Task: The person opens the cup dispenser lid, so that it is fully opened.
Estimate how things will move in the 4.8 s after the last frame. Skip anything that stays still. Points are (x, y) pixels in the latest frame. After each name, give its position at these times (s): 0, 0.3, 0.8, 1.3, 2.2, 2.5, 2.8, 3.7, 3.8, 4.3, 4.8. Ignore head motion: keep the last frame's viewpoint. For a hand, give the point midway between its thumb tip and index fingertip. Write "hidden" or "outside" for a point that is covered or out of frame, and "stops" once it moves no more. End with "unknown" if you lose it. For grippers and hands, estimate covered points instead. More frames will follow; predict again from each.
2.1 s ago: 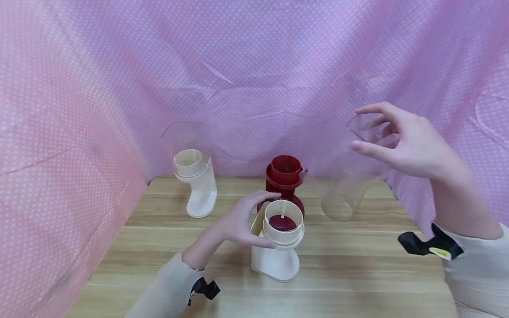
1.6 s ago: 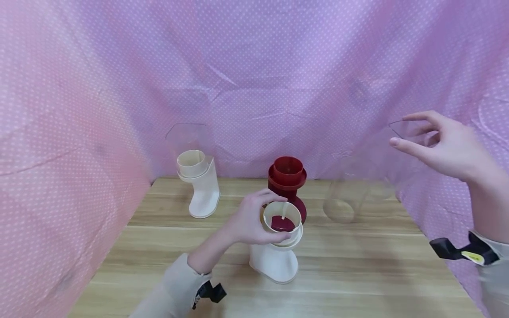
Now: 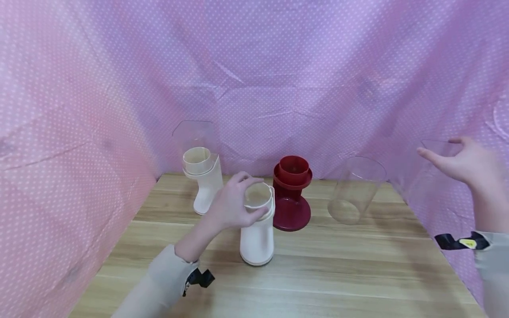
cream cup dispenser base: (258, 229) (246, 205) (246, 196) (247, 197) (247, 200) (246, 200) (245, 199) (244, 197) (245, 197) (235, 195) (235, 195)
clear squarish dispenser cover: (422, 172) (405, 191) (392, 203) (390, 205) (380, 206) (376, 205) (372, 204) stops
clear round dispenser tube: (355, 190) (355, 190) (355, 190) (355, 190) (349, 192) (345, 191) (341, 191) (336, 190) stops
left hand: (263, 197) (251, 177) (248, 167) (248, 168) (248, 169) (248, 169) (247, 169) (248, 168) (248, 166) (226, 141) (169, 130)
right hand: (444, 145) (419, 163) (395, 179) (397, 180) (386, 180) (381, 179) (378, 179) (377, 176) (379, 171) (339, 135) (246, 130)

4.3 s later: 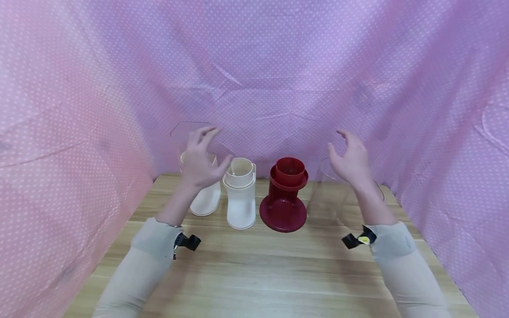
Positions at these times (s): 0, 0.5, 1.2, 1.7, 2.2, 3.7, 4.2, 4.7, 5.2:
cream cup dispenser base: (206, 196) (206, 196) (206, 196) (203, 180) (192, 183) (265, 213) (282, 229) (280, 242) (279, 244)
clear squarish dispenser cover: (188, 141) (188, 141) (192, 146) (194, 144) (188, 142) (272, 156) (293, 181) (292, 195) (291, 198)
left hand: (224, 141) (168, 130) (170, 138) (179, 137) (172, 131) (251, 157) (274, 185) (275, 197) (273, 201)
right hand: (333, 136) (244, 131) (196, 139) (192, 142) (190, 136) (294, 155) (315, 186) (312, 200) (310, 204)

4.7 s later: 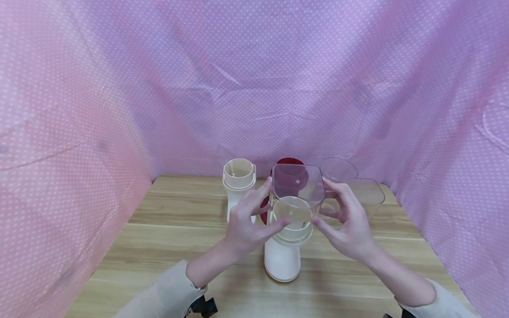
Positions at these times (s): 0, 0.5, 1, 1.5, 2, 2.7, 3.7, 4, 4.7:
left hand: (280, 200) (278, 203) (268, 197) (274, 212) (276, 211) (279, 217) (277, 208) (276, 207) (277, 214)
right hand: (316, 200) (314, 205) (320, 196) (314, 192) (315, 195) (313, 197) (307, 194) (312, 196) (293, 167)

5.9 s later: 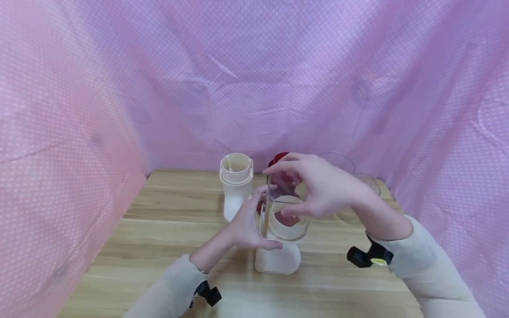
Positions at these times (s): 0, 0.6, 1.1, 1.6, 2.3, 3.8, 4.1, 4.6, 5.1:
cream cup dispenser base: (282, 244) (281, 243) (279, 240) (280, 242) (281, 247) (267, 245) (263, 244) stops
clear squarish dispenser cover: (289, 201) (290, 199) (288, 197) (291, 193) (342, 169) (393, 175) (405, 172) (413, 169) (410, 172)
right hand: (272, 194) (270, 193) (270, 189) (277, 183) (347, 139) (402, 145) (418, 141) (432, 139) (430, 141)

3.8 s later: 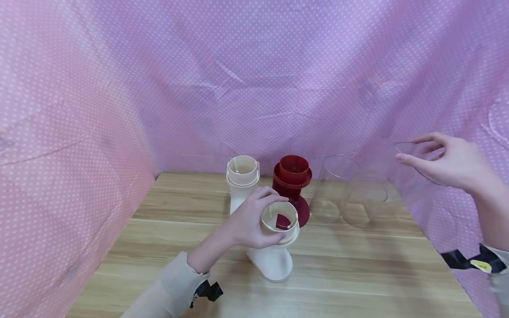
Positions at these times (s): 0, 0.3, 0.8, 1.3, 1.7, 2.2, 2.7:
cream cup dispenser base: (275, 248) (271, 248) (268, 248) (268, 247) (267, 246) (251, 236) (217, 219)
clear squarish dispenser cover: (402, 179) (414, 176) (422, 173) (418, 176) (413, 183) (406, 193) (398, 204)
left hand: (284, 220) (282, 219) (280, 219) (280, 217) (277, 217) (256, 203) (217, 188)
right hand: (411, 149) (426, 145) (441, 142) (439, 144) (428, 156) (418, 168) (409, 179)

